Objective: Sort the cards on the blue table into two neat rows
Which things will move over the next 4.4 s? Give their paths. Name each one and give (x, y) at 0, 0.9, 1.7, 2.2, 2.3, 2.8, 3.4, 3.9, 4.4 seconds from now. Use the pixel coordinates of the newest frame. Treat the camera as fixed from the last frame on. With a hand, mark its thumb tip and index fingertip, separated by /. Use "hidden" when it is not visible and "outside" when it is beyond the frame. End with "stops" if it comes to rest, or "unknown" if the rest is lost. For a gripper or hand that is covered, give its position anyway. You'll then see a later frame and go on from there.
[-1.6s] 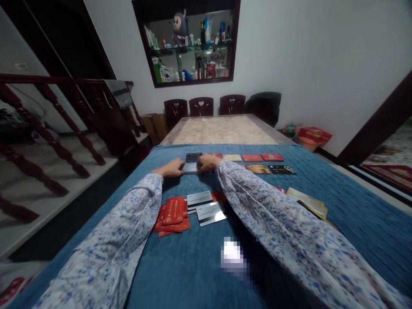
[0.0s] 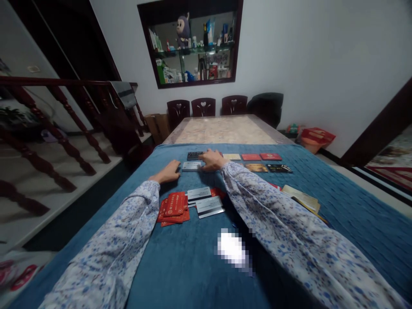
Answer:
left hand: (179, 174)/(182, 167) (175, 190)/(177, 181) (174, 208)/(167, 201) (165, 204)/(163, 203) (164, 203)/(164, 203) (169, 216)/(162, 213) (163, 213)/(163, 210) (164, 212)/(164, 205) (165, 209)/(164, 206)
right hand: (202, 168)/(200, 163) (195, 186)/(189, 183) (182, 202)/(181, 203) (181, 204)/(179, 204) (181, 204)/(179, 203) (182, 206)/(178, 201) (183, 204)/(179, 200) (182, 200)/(179, 196) (184, 203)/(178, 191)

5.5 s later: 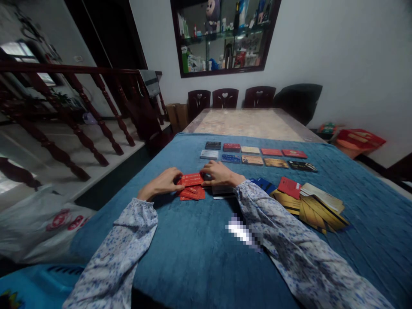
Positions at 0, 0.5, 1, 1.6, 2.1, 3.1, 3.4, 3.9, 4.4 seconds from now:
red card with gold lettering: (192, 179) (194, 177) (205, 172) (229, 166) (250, 160) (271, 148) stops
left hand: (184, 186)/(182, 181) (186, 184)/(185, 178) (197, 178)/(196, 171) (219, 172)/(217, 165) (238, 165)/(236, 161) (260, 155)/(257, 151) stops
right hand: (201, 186)/(201, 177) (203, 186)/(204, 177) (216, 178)/(215, 172) (239, 172)/(240, 168) (259, 166)/(259, 164) (282, 157)/(280, 154) (281, 156)/(279, 153) (280, 154)/(278, 152) (278, 154)/(275, 152)

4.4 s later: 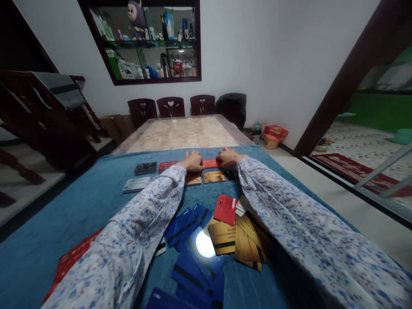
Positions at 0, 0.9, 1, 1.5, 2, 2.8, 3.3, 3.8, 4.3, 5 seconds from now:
left hand: (202, 169)/(200, 167) (202, 169)/(202, 168) (201, 169)/(202, 168) (201, 169)/(201, 168) (203, 170)/(202, 168) (210, 188)/(213, 181) (226, 207)/(231, 198) (239, 226)/(244, 217) (241, 228)/(243, 226) (232, 230)/(241, 231)
right hand: (219, 167)/(217, 165) (221, 167)/(217, 165) (221, 166)/(217, 164) (222, 166)/(218, 164) (220, 167)/(216, 162) (227, 182)/(220, 174) (238, 199)/(231, 189) (257, 215)/(246, 202) (260, 242)/(253, 221) (263, 251)/(253, 232)

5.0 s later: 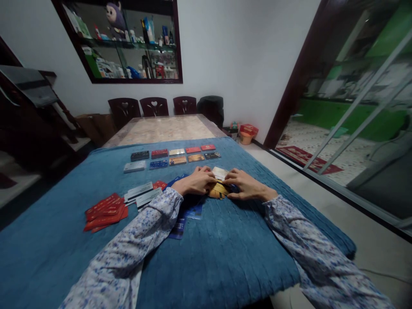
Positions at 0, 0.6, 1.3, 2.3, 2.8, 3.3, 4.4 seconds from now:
left hand: (208, 188)/(214, 189) (209, 180)/(210, 186) (207, 178)/(212, 179) (209, 176)/(213, 176) (214, 175)/(220, 173) (210, 175)/(215, 174) (206, 180)/(210, 174)
right hand: (227, 196)/(222, 188) (229, 185)/(224, 186) (230, 178)/(223, 176) (231, 170)/(226, 168) (225, 174)/(220, 173) (224, 175)/(219, 173) (225, 182)/(221, 170)

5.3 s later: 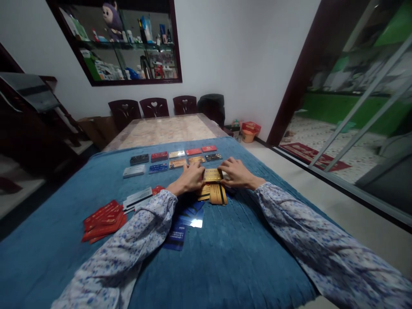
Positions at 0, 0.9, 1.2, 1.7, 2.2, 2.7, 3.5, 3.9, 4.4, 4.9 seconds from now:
gold card: (212, 175) (198, 159) stops
left hand: (203, 181)/(205, 176) (191, 167)/(192, 164) (190, 166)/(191, 163) (189, 166)/(190, 165) (188, 167)/(190, 166) (188, 166)/(189, 165) (190, 164)/(192, 162) (195, 166)/(198, 163) (209, 172)/(214, 170) (212, 179)/(218, 181)
right hand: (221, 181)/(218, 173) (209, 165)/(204, 161) (206, 163)/(202, 159) stops

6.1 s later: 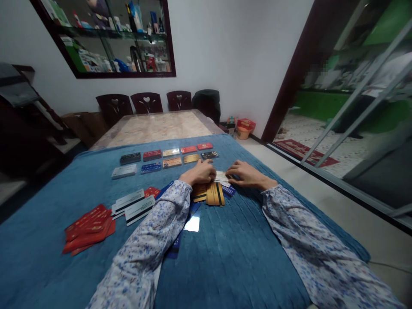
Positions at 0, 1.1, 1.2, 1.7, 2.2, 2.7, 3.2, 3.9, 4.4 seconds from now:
glossy black card: (221, 176) (223, 174) (223, 172) (221, 167) (221, 167) (220, 165) (221, 164) (221, 166) (215, 161)
left hand: (210, 178)/(212, 183) (213, 172)/(212, 177) (214, 170)/(213, 176) (211, 166)/(216, 169) (210, 165)/(215, 165) (209, 166)/(214, 161) (210, 168)/(215, 160) (211, 172)/(215, 164) (206, 169)/(209, 162)
right hand: (229, 181)/(226, 179) (231, 172)/(226, 173) (231, 170)/(227, 172) (230, 167)/(226, 164) (231, 168)/(225, 164) (232, 170)/(224, 159) (231, 170)/(226, 158) (230, 172)/(225, 161) (225, 167)/(220, 161)

